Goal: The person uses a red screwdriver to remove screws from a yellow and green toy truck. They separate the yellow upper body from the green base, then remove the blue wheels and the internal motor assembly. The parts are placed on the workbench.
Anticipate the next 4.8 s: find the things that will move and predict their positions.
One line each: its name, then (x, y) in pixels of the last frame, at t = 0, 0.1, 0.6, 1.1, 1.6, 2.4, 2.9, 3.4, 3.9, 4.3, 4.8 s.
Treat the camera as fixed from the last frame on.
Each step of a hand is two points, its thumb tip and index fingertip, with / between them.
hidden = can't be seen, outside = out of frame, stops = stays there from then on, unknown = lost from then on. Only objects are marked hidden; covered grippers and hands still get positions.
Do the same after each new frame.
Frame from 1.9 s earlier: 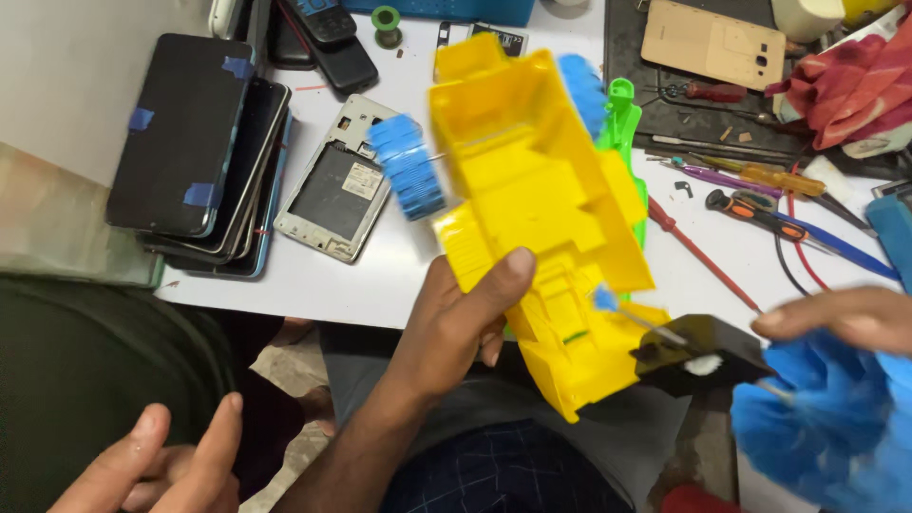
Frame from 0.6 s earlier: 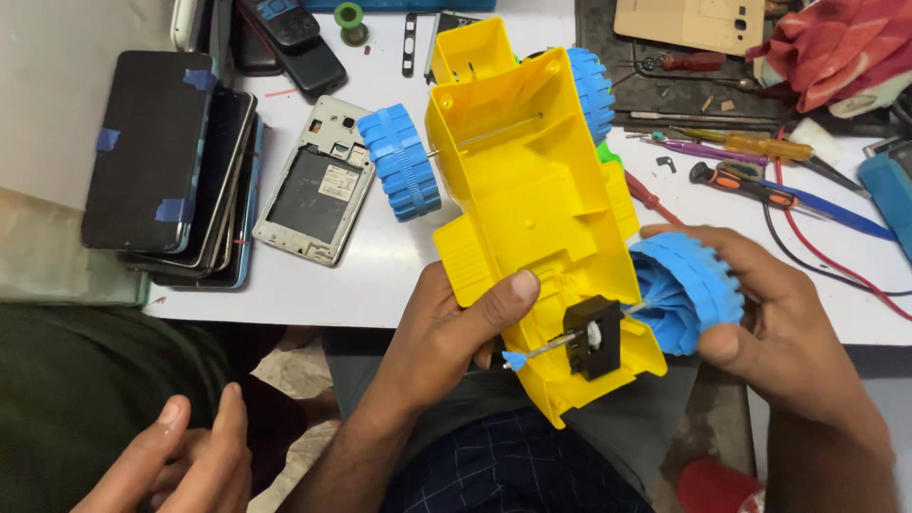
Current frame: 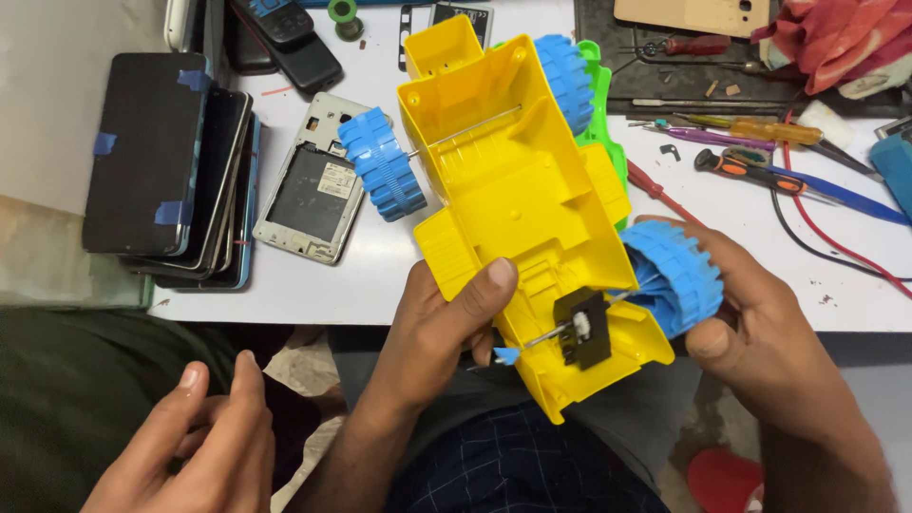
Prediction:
yellow toy truck chassis: (520, 218) (521, 214) (520, 209) (522, 223) (528, 229) (533, 225) (529, 224) (513, 205) (547, 230) (541, 239) (520, 234)
blue wheel with axle and black gearbox: (637, 295) (642, 288) (639, 276) (628, 313) (608, 334) (589, 336) (592, 336) (652, 283) (626, 312) (619, 315) (647, 325)
left hand: (503, 264)/(531, 273) (510, 273)/(538, 268) (527, 277)/(556, 249) (529, 289)/(558, 256) (531, 291)/(564, 257) (523, 286)/(554, 256) (519, 284)/(558, 255) (501, 269)/(538, 265) (553, 351)/(555, 276) (549, 356)/(549, 289) (497, 298)/(539, 272)
right hand: (699, 330)/(655, 236) (713, 328)/(667, 230) (692, 318)/(734, 257) (639, 353)/(619, 294) (639, 382)/(595, 297) (620, 374)/(571, 303) (632, 376)/(584, 285) (686, 335)/(677, 221) (643, 332)/(613, 272) (618, 342)/(605, 264) (712, 327)/(664, 229)

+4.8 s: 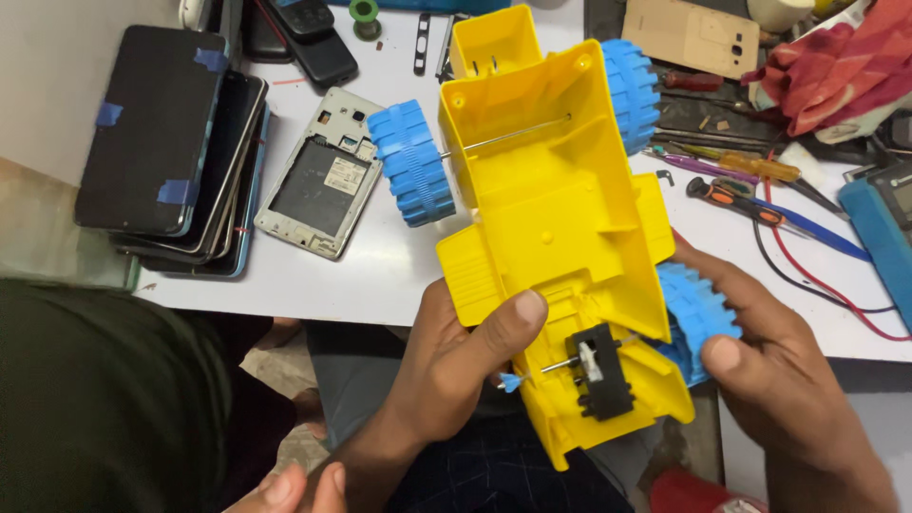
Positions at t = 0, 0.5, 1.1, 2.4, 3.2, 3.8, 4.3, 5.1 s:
yellow toy truck chassis: (549, 239) (554, 246) (536, 211) (488, 232) (535, 246) (545, 254) (542, 264) (542, 272)
blue wheel with axle and black gearbox: (656, 339) (682, 369) (842, 311) (592, 335) (584, 391) (574, 392) (574, 394) (570, 402)
left hand: (527, 300)/(561, 279) (534, 303)/(565, 293) (534, 278)/(551, 273) (524, 304)/(545, 273) (549, 323)/(568, 278) (547, 309)/(581, 285) (540, 327)/(559, 284) (548, 343)/(558, 274)
right hand: (727, 343)/(671, 249) (773, 410)/(701, 281) outside/(832, 301) (655, 390)/(616, 322) (696, 284)/(689, 283) (687, 312)/(677, 305) (659, 348)/(648, 296) (579, 398)/(642, 314)

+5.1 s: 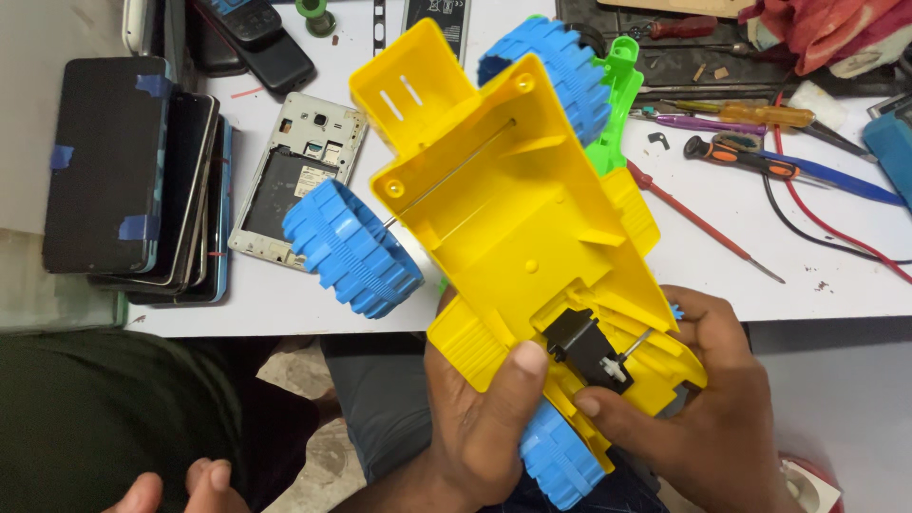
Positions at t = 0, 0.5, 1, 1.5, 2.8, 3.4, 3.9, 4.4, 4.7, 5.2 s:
yellow toy truck chassis: (532, 265) (518, 253) (501, 243) (489, 272) (449, 269) (351, 181) (365, 157) stops
blue wheel with axle and black gearbox: (577, 399) (545, 401) (552, 387) (624, 360) (648, 341) (787, 332) (703, 330) (669, 367) stops
left hand: (531, 353)/(542, 271) (487, 338)/(528, 277) (476, 331)/(502, 256) (541, 363)/(549, 316) (539, 336)/(528, 295) (324, 225)/(353, 196) (393, 269)/(395, 300) (649, 364)/(619, 313) (637, 357)/(606, 323) (647, 361)/(617, 317)
right hand: (586, 395)/(649, 297) (617, 390)/(651, 314) (644, 432)/(697, 272) (668, 439)/(643, 322) (732, 410)/(675, 336) (894, 410)/(807, 330) (806, 390)/(753, 323) (823, 381)/(646, 328) (767, 419)/(651, 318) (777, 423)/(658, 321)

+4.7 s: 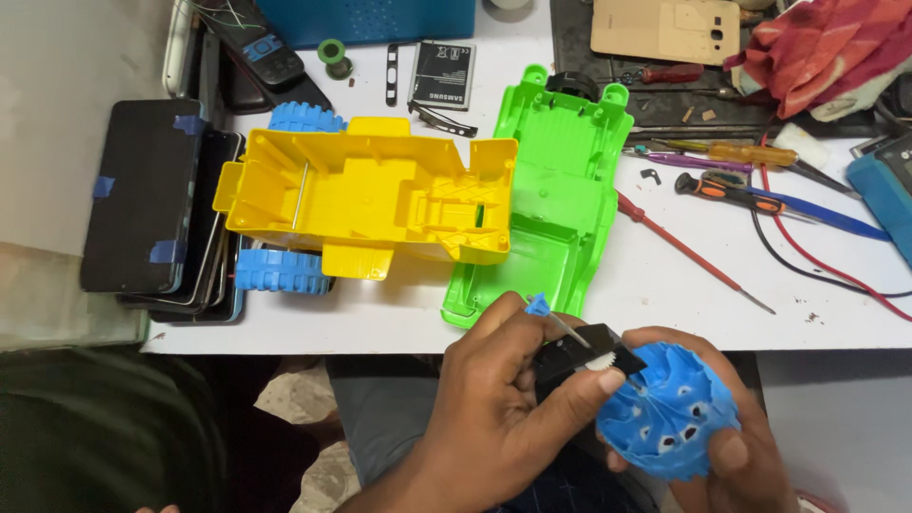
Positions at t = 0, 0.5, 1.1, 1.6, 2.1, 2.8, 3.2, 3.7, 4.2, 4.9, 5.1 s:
yellow toy truck chassis: (370, 194) (370, 194) (370, 194) (370, 194) (370, 194) (367, 187) (413, 210) (441, 241) (420, 262) (436, 253) (419, 263)
blue wheel with axle and black gearbox: (641, 392) (640, 395) (624, 398) (641, 393) (666, 390) (651, 380) (596, 384) (564, 326) (563, 328) (548, 346) (536, 358)
left hand: (609, 379)/(584, 348) (617, 383)/(593, 342) (604, 364)/(587, 350) (569, 383)/(583, 331) (546, 371)/(553, 326) (341, 215)/(390, 229) (394, 248)/(419, 246) (445, 307)/(471, 303) (456, 312)/(487, 307) (254, 370)/(246, 350) (239, 372)/(225, 353)
right hand: (736, 442)/(636, 344) (746, 446)/(644, 348) (646, 469)/(664, 350) (759, 404)/(615, 370) (798, 432)/(665, 342) (742, 426)/(675, 313) (707, 393)/(598, 328) (655, 355)/(571, 306) (649, 357)/(586, 299) (667, 363)/(692, 280) (646, 299)/(636, 220)

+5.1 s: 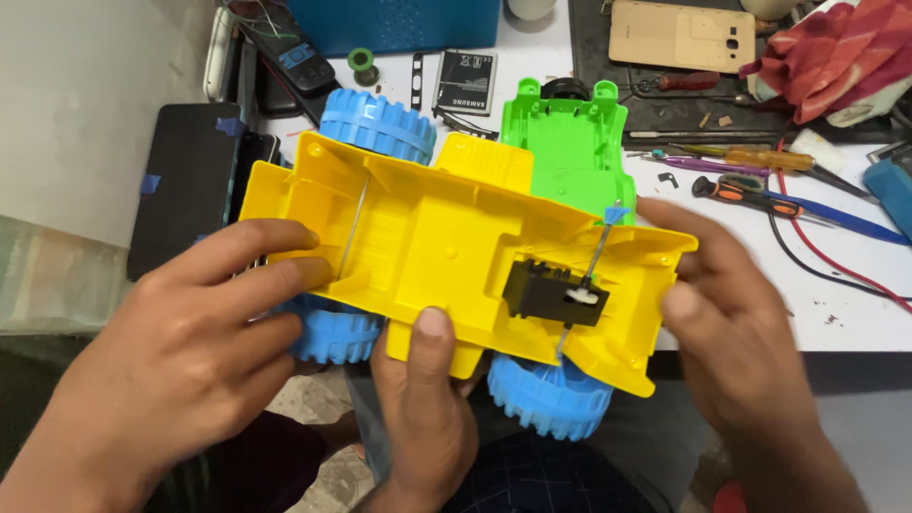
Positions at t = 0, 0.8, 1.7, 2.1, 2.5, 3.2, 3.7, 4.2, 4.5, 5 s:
yellow toy truck chassis: (452, 254) (370, 289) (50, 462) stops
blue wheel with axle and black gearbox: (557, 353) (515, 337) (155, 481) stops
green toy truck body: (570, 164) (570, 164) (570, 164) (589, 212) (537, 243) (561, 191) (496, 222) (514, 225) (496, 229) (482, 247)
left hand: (278, 356)/(266, 337) (201, 473)/(201, 424) (166, 316)/(87, 288) outside/(563, 474) (458, 323)/(455, 295) (511, 237)/(492, 186) (485, 245)/(498, 213) (460, 260)/(483, 217) (431, 251)/(489, 214) (502, 328)/(511, 262)
right hand: (671, 289)/(659, 216) (578, 223)/(534, 190) (623, 280)/(657, 231) (626, 267)/(629, 231) (603, 290)/(611, 235) (623, 296)/(637, 219) (639, 304)/(652, 243) (667, 285)/(654, 254) (675, 273)/(658, 253) (690, 262)/(671, 235)

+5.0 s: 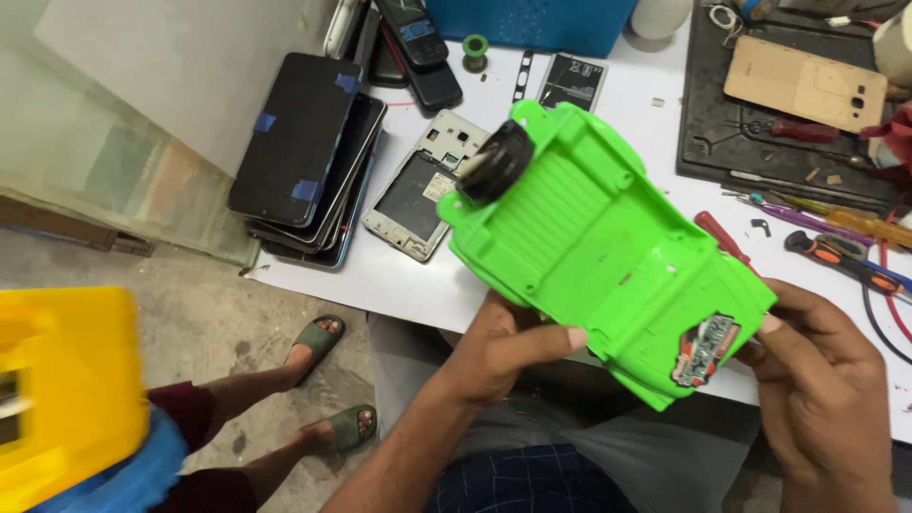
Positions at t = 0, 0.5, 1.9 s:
green toy truck body: (606, 254) (653, 287) (520, 277)
left hand: (572, 340)/(590, 277) (601, 359)/(624, 303) (471, 358)/(503, 291)
right hand: (773, 319)/(757, 287) (853, 355)/(839, 317) (686, 407)/(682, 411)

